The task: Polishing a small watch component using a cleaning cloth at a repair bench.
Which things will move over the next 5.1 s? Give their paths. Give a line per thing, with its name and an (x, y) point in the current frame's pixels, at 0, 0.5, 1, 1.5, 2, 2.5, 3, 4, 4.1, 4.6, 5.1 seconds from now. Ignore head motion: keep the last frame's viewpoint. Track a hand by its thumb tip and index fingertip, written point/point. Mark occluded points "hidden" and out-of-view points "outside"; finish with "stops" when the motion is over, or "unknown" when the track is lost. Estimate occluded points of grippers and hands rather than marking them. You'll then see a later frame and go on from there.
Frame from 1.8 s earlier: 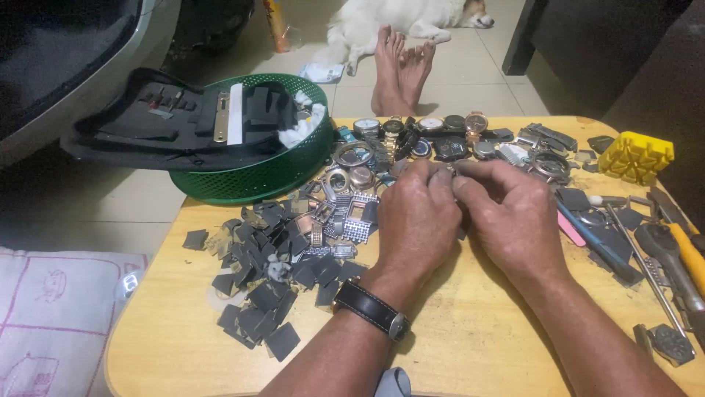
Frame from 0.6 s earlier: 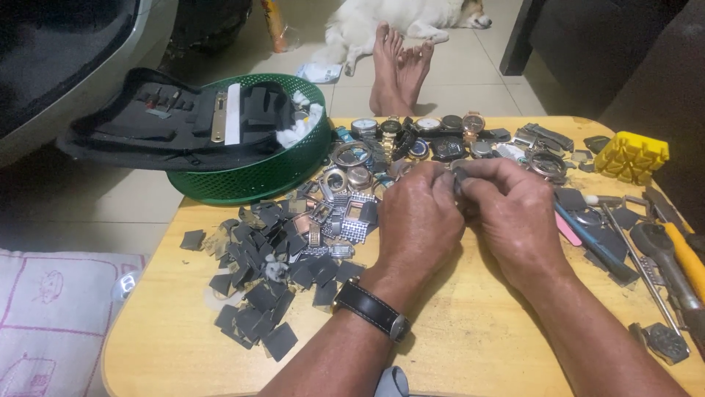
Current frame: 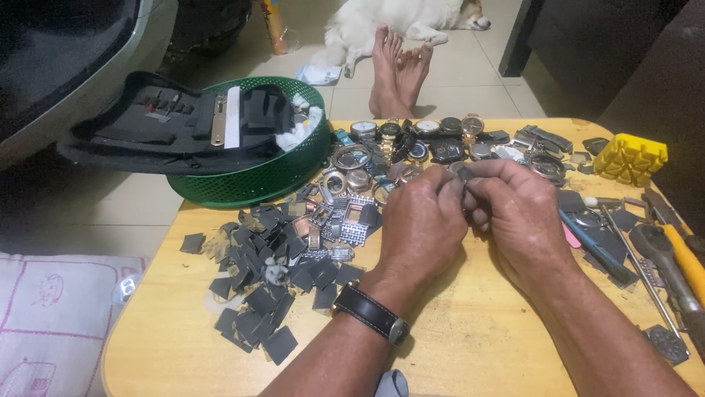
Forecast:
small gray abrasive polishing piece: (465, 175) (463, 176) (465, 174) (467, 176) (464, 175) (464, 177) (466, 177) (466, 175) (466, 176) (479, 168) (464, 170)
right hand: (471, 183)/(464, 172) (470, 186)/(462, 176) (469, 184)/(461, 172) (473, 185)/(466, 175) (471, 184)/(464, 173) (473, 186)/(466, 175) (473, 187)/(466, 176) (477, 182)/(472, 170) (480, 182)/(474, 167) (498, 164)/(492, 166) (478, 171)/(474, 177)

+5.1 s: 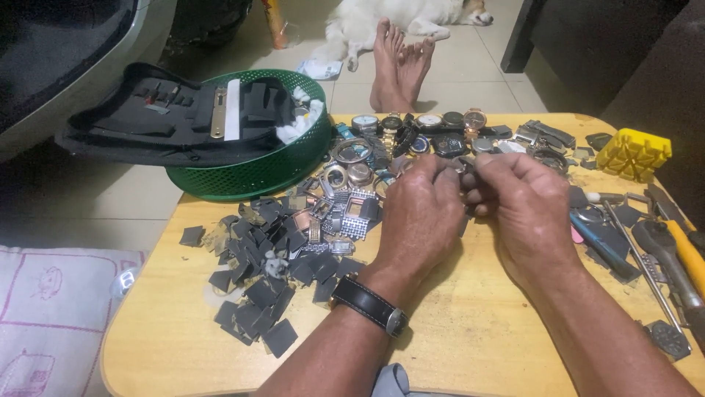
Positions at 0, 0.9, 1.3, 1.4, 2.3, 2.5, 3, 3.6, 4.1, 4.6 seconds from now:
right hand: (482, 164)/(478, 170) (478, 174)/(476, 163) (479, 171)/(479, 159) (476, 173)/(477, 159) (474, 164)/(478, 157) (468, 169)/(473, 161) (477, 167)/(481, 158) stops

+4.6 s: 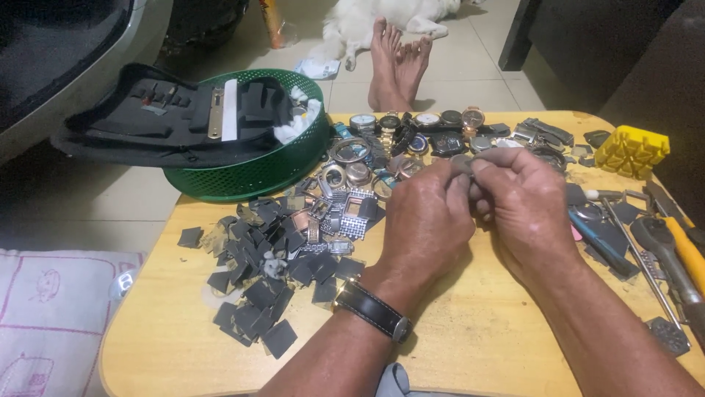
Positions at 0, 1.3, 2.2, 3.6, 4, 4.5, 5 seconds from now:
left hand: (457, 178)/(472, 179) (449, 174)/(459, 170) (453, 181)/(464, 181) (445, 180)/(458, 175) (448, 179)/(463, 177) stops

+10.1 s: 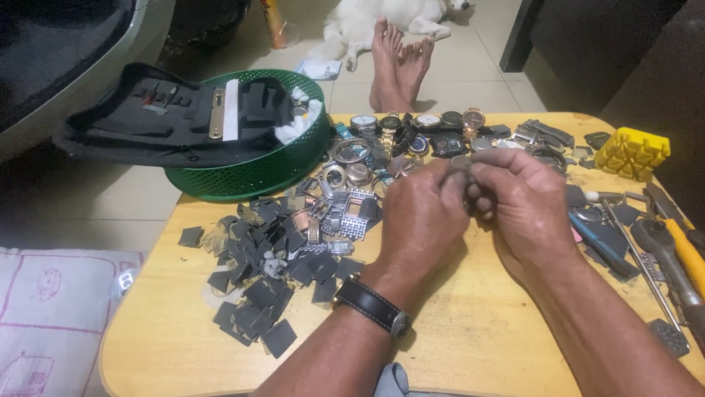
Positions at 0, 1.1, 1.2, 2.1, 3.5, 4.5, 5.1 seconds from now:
left hand: (455, 179)/(468, 178) (457, 178)/(473, 177) (447, 177)/(463, 175) (456, 176)/(472, 175) (471, 181)/(486, 179) (471, 181)/(481, 175) (471, 180)/(481, 173)
right hand: (473, 168)/(475, 155) (476, 166)/(475, 156) (473, 168)/(474, 160) (476, 167)/(475, 158) (486, 155)/(472, 166) stops

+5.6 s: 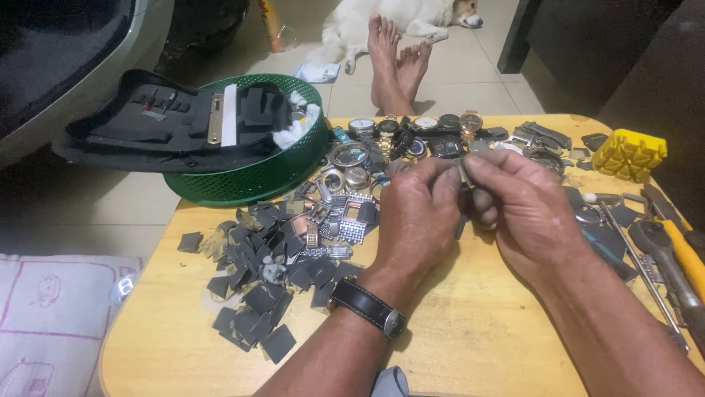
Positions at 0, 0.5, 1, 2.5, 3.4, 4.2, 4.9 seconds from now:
small gray abrasive polishing piece: (465, 174) (468, 170) (472, 172) (469, 171) (477, 170) (469, 162) (465, 159)
left hand: (458, 178)/(469, 170) (461, 179)/(473, 176) (465, 184)/(477, 183) (458, 179)/(471, 173) (467, 176)/(478, 167) (460, 176)/(471, 170) (458, 179)/(469, 171)
right hand: (475, 163)/(469, 167) (475, 160)/(465, 161) (478, 163)/(465, 159) (481, 162)/(467, 165) (485, 158)/(476, 154) (474, 150)/(471, 164) (470, 148)/(467, 162)

